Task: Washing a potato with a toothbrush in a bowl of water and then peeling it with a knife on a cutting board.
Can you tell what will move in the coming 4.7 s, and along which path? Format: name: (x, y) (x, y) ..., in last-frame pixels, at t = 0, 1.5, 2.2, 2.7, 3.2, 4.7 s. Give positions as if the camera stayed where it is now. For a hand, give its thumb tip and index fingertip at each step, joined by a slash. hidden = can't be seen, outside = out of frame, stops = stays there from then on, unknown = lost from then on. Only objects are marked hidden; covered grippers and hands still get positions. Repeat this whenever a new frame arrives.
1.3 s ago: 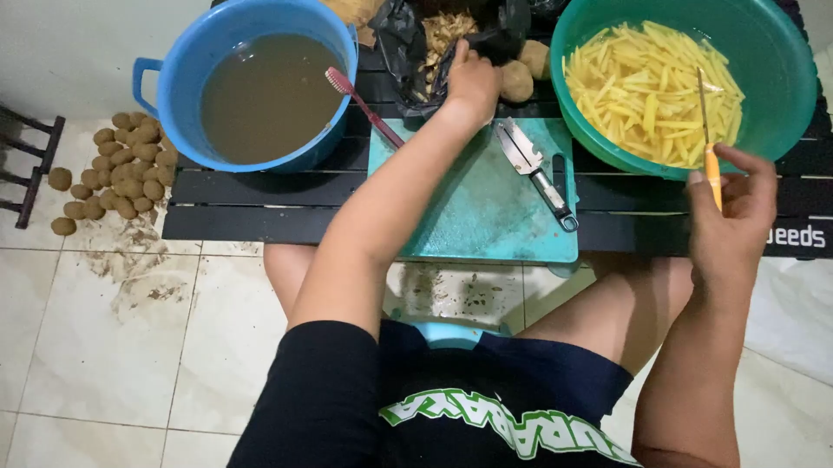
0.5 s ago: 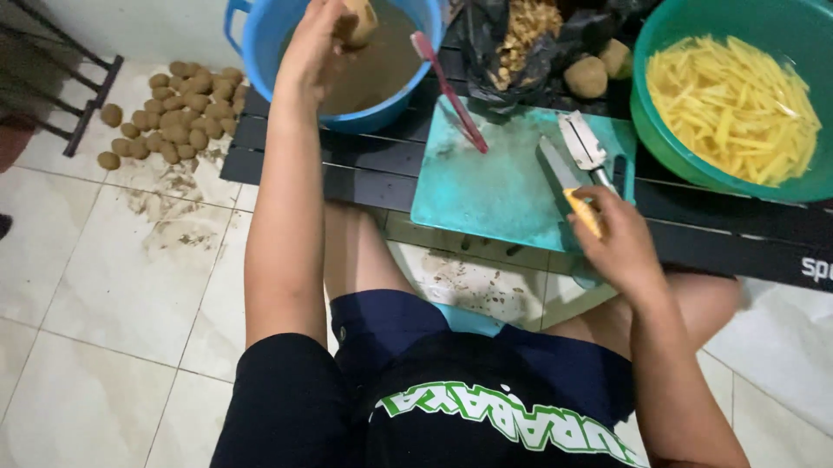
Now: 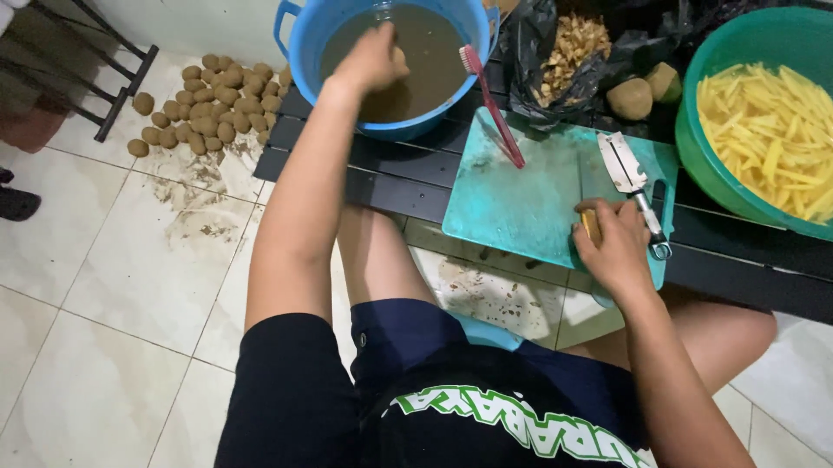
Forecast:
yellow-brown potato: hidden (401, 86) (405, 79) (407, 73) (392, 38) (407, 47)
red toothbrush: (492, 108) (516, 117) (509, 126) stops
left hand: (404, 68)/(395, 36) (410, 106)/(401, 51) (420, 68)/(419, 84) (424, 99)/(416, 59) (382, 11)/(393, 28) (431, 67)/(413, 28)
right hand: (578, 228)/(581, 209) (521, 156)/(518, 149) (519, 163)/(516, 151) stops

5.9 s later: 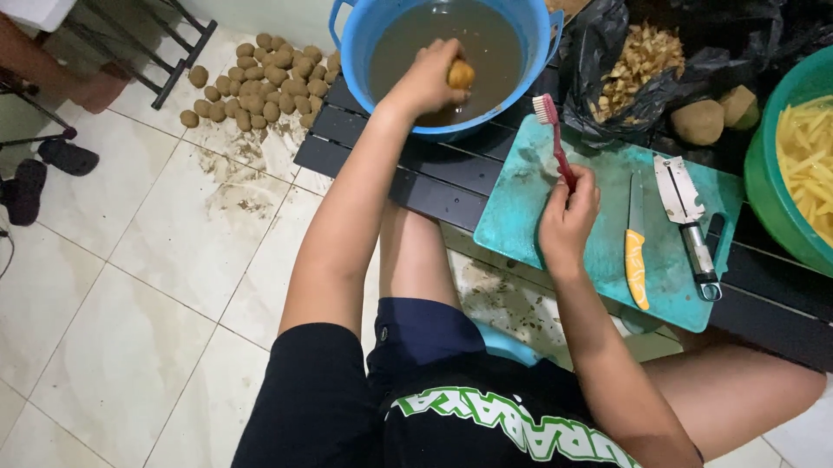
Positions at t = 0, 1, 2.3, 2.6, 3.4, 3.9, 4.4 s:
yellow-brown potato: (458, 74) (436, 37) (450, 58) (442, 47) (444, 57) (436, 46) (432, 41)
red toothbrush: (557, 143) (552, 116) (472, 63) (462, 98) (466, 77) (460, 92) (468, 97)
left hand: (468, 99)/(463, 61) (429, 11)/(441, 17) (445, 35)/(451, 35) (426, 24)/(438, 31) (430, 32)/(456, 44) (413, 35)/(442, 42) (409, 30)/(435, 36)
right hand: (565, 183)/(563, 171) (550, 158)/(552, 143) (480, 102)/(474, 67) (475, 141)/(466, 104) (480, 119)/(470, 84) (476, 133)/(469, 100) (481, 135)/(475, 102)

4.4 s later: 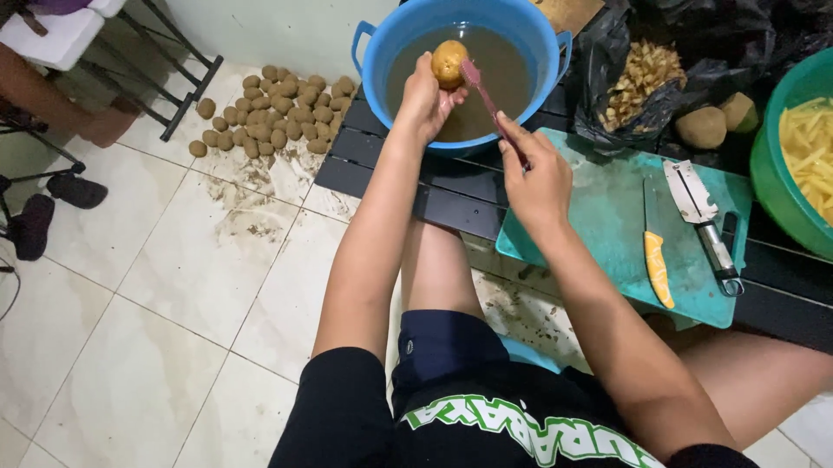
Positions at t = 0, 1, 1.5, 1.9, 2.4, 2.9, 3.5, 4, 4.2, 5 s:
yellow-brown potato: (449, 62) (450, 65) (457, 70) (465, 69) (477, 68) (474, 79) (471, 72) (472, 73) (463, 69) (470, 74)
red toothbrush: (492, 110) (487, 116) (493, 117) (529, 102) (538, 89) (501, 103) (498, 99) (500, 97) (492, 112) (499, 95)
left hand: (429, 54)/(452, 58) (427, 54)/(439, 58) (442, 52)/(447, 58) (476, 120)/(465, 112) (460, 53)/(476, 60) (467, 50)/(473, 61) (458, 48)/(464, 64) (458, 49)/(465, 65) (443, 46)/(455, 61) (454, 49)/(467, 64)
right hand: (506, 145)/(499, 115) (499, 154)/(494, 126) (507, 152)/(500, 125) (535, 138)/(535, 110) (545, 128)/(544, 100) (511, 138)/(507, 111) (508, 132)/(505, 106) (509, 132)/(505, 106) (503, 148)/(499, 123) (510, 129)/(506, 103)

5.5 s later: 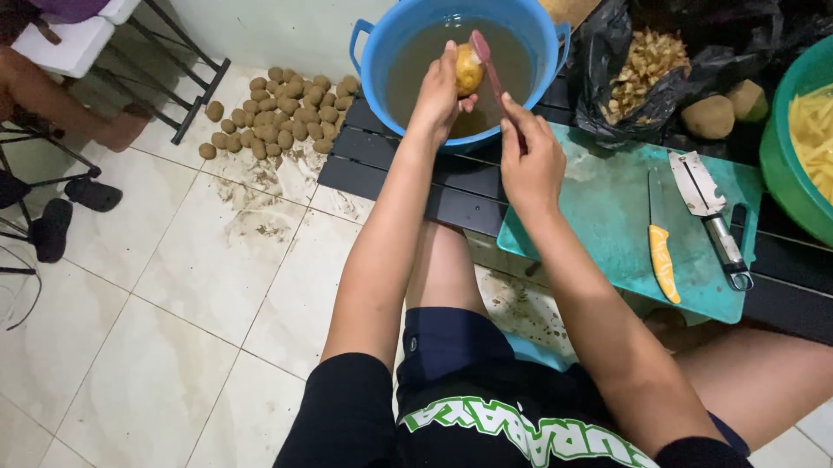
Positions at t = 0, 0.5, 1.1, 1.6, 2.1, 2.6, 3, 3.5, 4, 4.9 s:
yellow-brown potato: (467, 69) (473, 67) (465, 62) (467, 62) (467, 66) (460, 64) (470, 75) (473, 75) stops
red toothbrush: (497, 88) (509, 83) (487, 106) (486, 108) (487, 105) (525, 95) (498, 113) (512, 102) (512, 95) (504, 113)
left hand: (450, 43)/(463, 58) (457, 45)/(472, 56) (453, 41)/(463, 45) (443, 42)/(461, 54) (443, 44)/(463, 54) (441, 42)/(461, 52) (460, 44)/(485, 57) (458, 51)/(482, 61) (469, 52)/(485, 66) (467, 54)/(472, 70)
right hand: (508, 124)/(503, 97) (518, 118)/(516, 94) (500, 141)/(496, 117) (500, 145)/(494, 118) (501, 141)/(495, 115) (535, 130)/(532, 107) (508, 151)/(504, 125) (523, 144)/(521, 118) (523, 133)/(519, 109) (517, 152)/(511, 126)

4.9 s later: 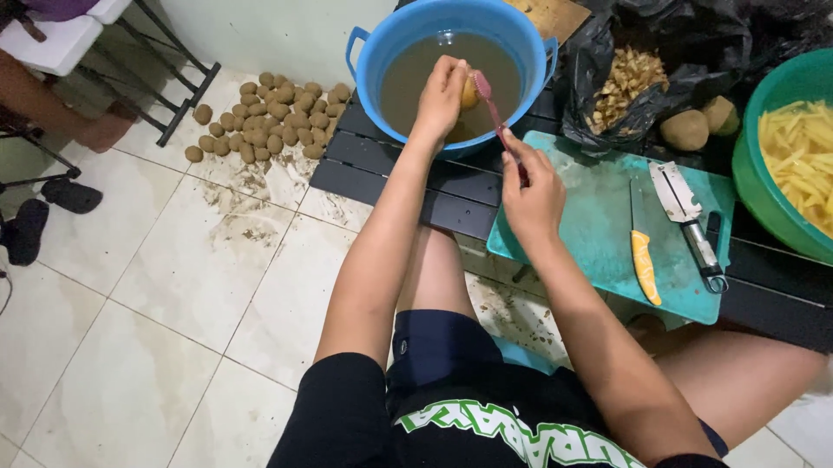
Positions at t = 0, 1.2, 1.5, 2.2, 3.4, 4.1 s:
yellow-brown potato: (467, 90) (452, 66) (467, 77) (443, 69) (454, 69) (452, 72)
red toothbrush: (496, 120) (488, 118) (494, 88) (479, 121) (484, 109) (483, 107)
left hand: (461, 63)/(465, 79) (443, 57)/(446, 44) (461, 74)/(467, 56) (424, 45)/(438, 44) (441, 51)/(443, 63) (450, 54)/(443, 59)
right hand: (509, 157)/(503, 132) (500, 153)/(497, 132) (502, 123)/(501, 102) (491, 156)/(489, 137) (494, 146)/(491, 126) (489, 146)/(488, 124)

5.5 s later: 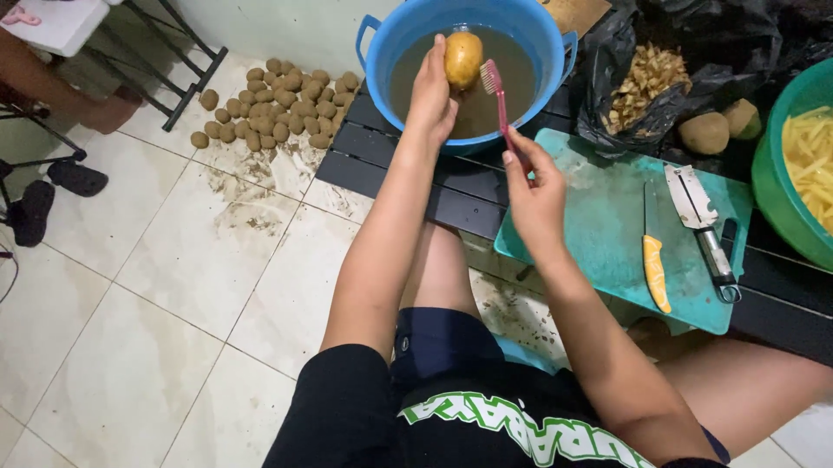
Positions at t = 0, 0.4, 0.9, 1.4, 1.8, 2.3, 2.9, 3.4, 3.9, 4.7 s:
yellow-brown potato: (462, 60) (482, 69) (463, 67) (461, 83) (455, 78) (465, 84) (462, 70) (465, 61) (465, 58) (452, 62)
red toothbrush: (502, 114) (510, 73) (536, 97) (490, 99) (496, 129) (499, 112) (514, 117) (500, 106) (500, 85) (499, 107)
left hand: (437, 41)/(452, 38) (466, 49)/(489, 41) (439, 43)/(453, 37) (452, 56)/(460, 58) (443, 57)/(447, 50) (445, 60)/(457, 54) (437, 36)/(463, 41) (451, 38)/(468, 36) (447, 41)/(469, 44) (429, 41)/(450, 49)
right hand: (508, 154)/(508, 130) (512, 114)/(513, 89) (544, 138)/(545, 114) (503, 141)/(498, 116) (509, 170)/(504, 148) (512, 152)/(508, 128) (524, 153)/(520, 131) (510, 147)/(508, 123) (507, 124)/(506, 103) (512, 140)/(508, 119)

